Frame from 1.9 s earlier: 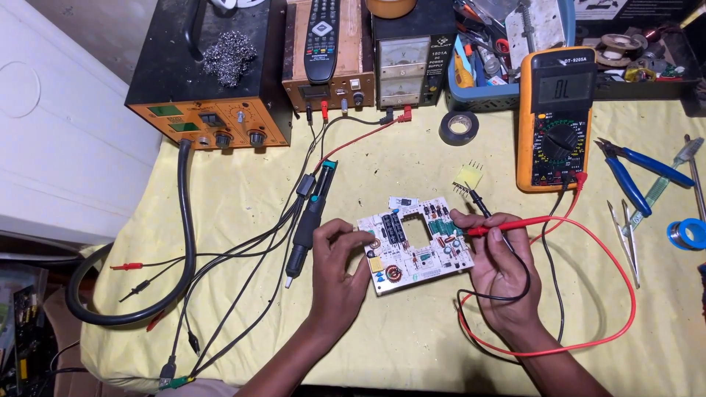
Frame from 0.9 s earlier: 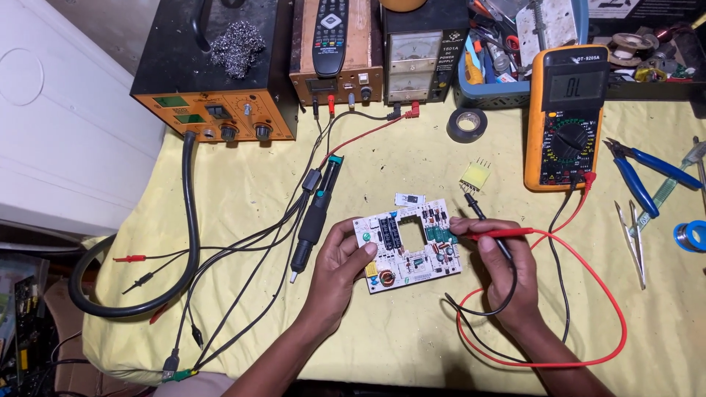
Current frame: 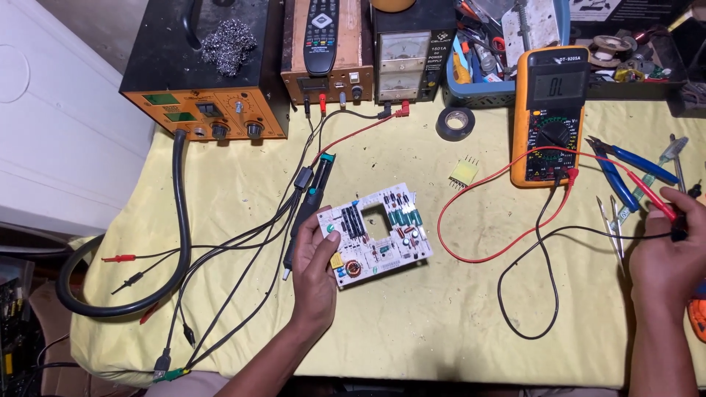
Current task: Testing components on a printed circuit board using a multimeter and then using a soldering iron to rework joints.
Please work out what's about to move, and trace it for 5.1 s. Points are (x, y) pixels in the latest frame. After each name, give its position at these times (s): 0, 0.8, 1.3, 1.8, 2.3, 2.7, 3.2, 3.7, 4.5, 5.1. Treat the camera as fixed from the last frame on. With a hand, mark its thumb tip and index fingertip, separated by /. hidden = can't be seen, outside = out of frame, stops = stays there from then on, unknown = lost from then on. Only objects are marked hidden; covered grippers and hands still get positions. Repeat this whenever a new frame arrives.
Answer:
white printed circuit board: (374, 238) (324, 187) (324, 186) (344, 197) (376, 209) stops
red and black multimeter probes: (669, 212) (615, 198) stops
tiny electronic component: hidden hidden hidden hidden (437, 185) (396, 203) (395, 205) (397, 204) (404, 201) (417, 199)
left hand: (335, 234)/(331, 212) (287, 207)/(287, 191) (281, 206)/(286, 200) (303, 206)/(310, 193) (350, 226)/(346, 209) stops
right hand: (660, 208)/(662, 191) (603, 218)/(594, 188) (386, 171)/(378, 165) (377, 180)/(377, 166) (442, 193)/(439, 179) (402, 212)/(403, 195) (401, 213)/(400, 200) (402, 217)/(402, 201) (408, 210)/(409, 196) (420, 209)/(423, 193)

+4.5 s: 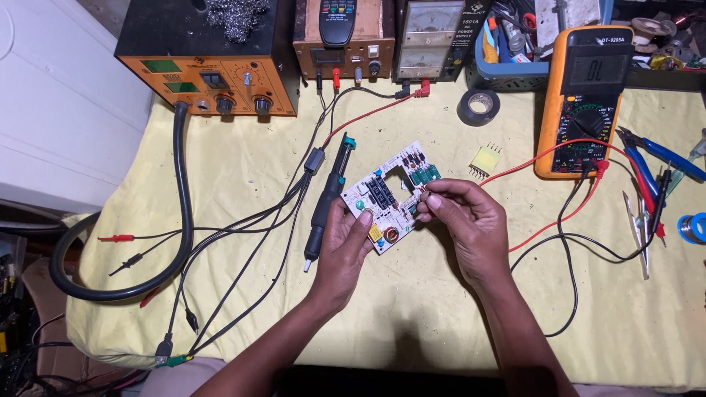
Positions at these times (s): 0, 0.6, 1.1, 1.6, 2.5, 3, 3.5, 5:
tiny electronic component: (425, 190) (438, 188) (428, 192) (407, 205) (406, 209) (405, 210) (398, 210) (392, 212)
right hand: (429, 200)/(430, 184) (441, 199)/(445, 181) (431, 204)/(435, 189) (416, 209)/(410, 195) (409, 214)/(412, 203) (409, 217)/(415, 203) (405, 212)/(401, 204) (400, 213)/(392, 208)

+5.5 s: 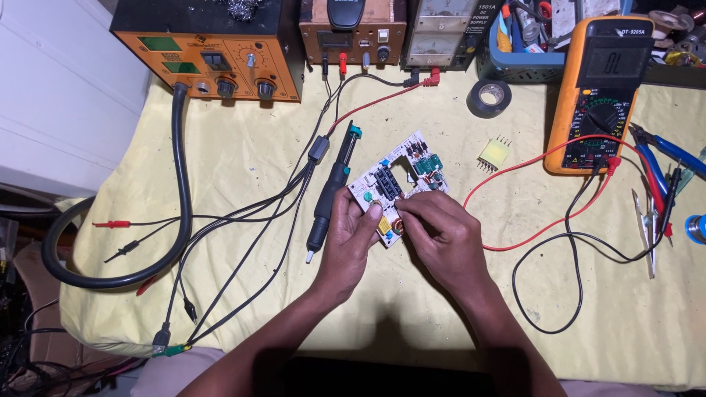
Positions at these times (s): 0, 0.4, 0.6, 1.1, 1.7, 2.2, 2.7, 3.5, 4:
white printed circuit board: (398, 189) (396, 188) (395, 189) (383, 179) (386, 180) (390, 183) stops
tiny electronic component: (396, 206) (397, 203) (414, 198) (419, 221) (444, 195) (444, 193) (447, 188) (455, 189) (423, 202)
left hand: (376, 208)/(371, 185) (375, 206)/(369, 185) (375, 206)/(369, 185) (360, 203)/(354, 182) (362, 205)/(355, 183) (367, 205)/(360, 184) stops
right hand: (403, 210)/(394, 204) (413, 206)/(399, 198) (428, 199)/(415, 191) (428, 227)/(418, 219) (451, 199)/(447, 190) (454, 196)/(446, 187) (448, 198)/(451, 178) (461, 199)/(461, 180) (426, 202)/(425, 192)

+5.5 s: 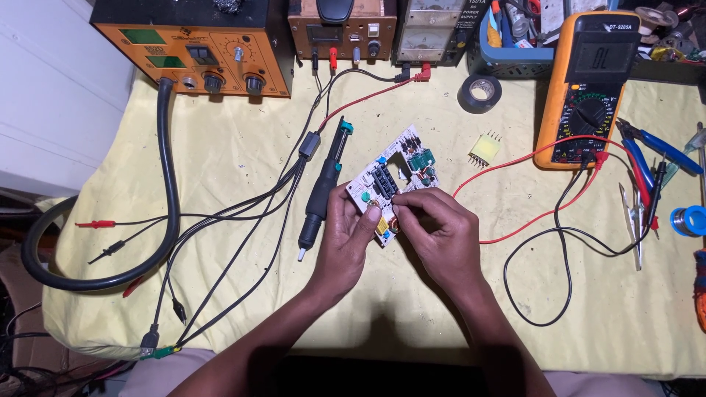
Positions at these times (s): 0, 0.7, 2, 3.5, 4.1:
white printed circuit board: (394, 185) (393, 186) (392, 186) (446, 168) (475, 170)
tiny electronic component: (393, 204) (392, 203) (391, 203) (440, 183) (468, 186)
left hand: (372, 207)/(364, 181) (371, 209)/(365, 183) (372, 209)/(364, 181) (417, 178)/(414, 158) (447, 179)/(445, 162)
right hand: (400, 206)/(393, 197) (401, 205)/(392, 197) (397, 204)/(388, 197) (449, 185)/(441, 180) (475, 190)/(468, 183)

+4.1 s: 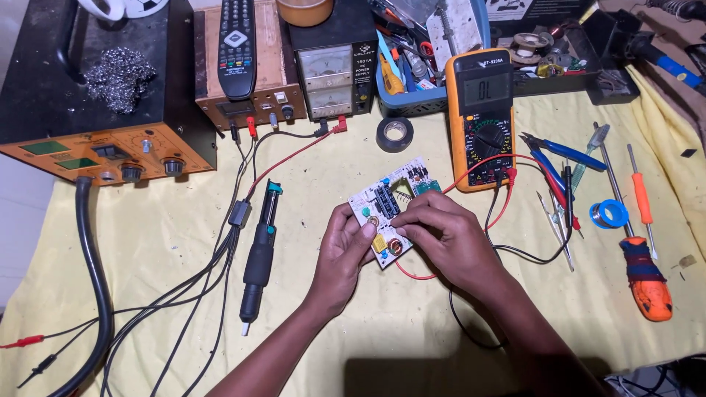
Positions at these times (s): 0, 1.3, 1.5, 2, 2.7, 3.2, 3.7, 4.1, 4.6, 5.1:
white printed circuit board: (397, 210) (332, 156) (329, 153) (344, 164) (383, 194) (397, 205) stops
tiny electronic component: (393, 226) hidden hidden hidden (415, 235) (414, 223) (400, 226) (399, 221) stops
left hand: (371, 224)/(370, 206) (288, 176)/(292, 159) (283, 175)/(286, 158) (301, 183)/(304, 166) (350, 208)/(349, 189) (366, 218)/(367, 197) (371, 221)/(373, 197) stops
right hand: (400, 229)/(392, 224) (381, 238)/(372, 235) (353, 244)/(345, 239) (323, 251)/(323, 249) (423, 241)/(414, 227) (419, 232)/(419, 214) (400, 233)/(399, 221) (403, 226)/(398, 212) stops

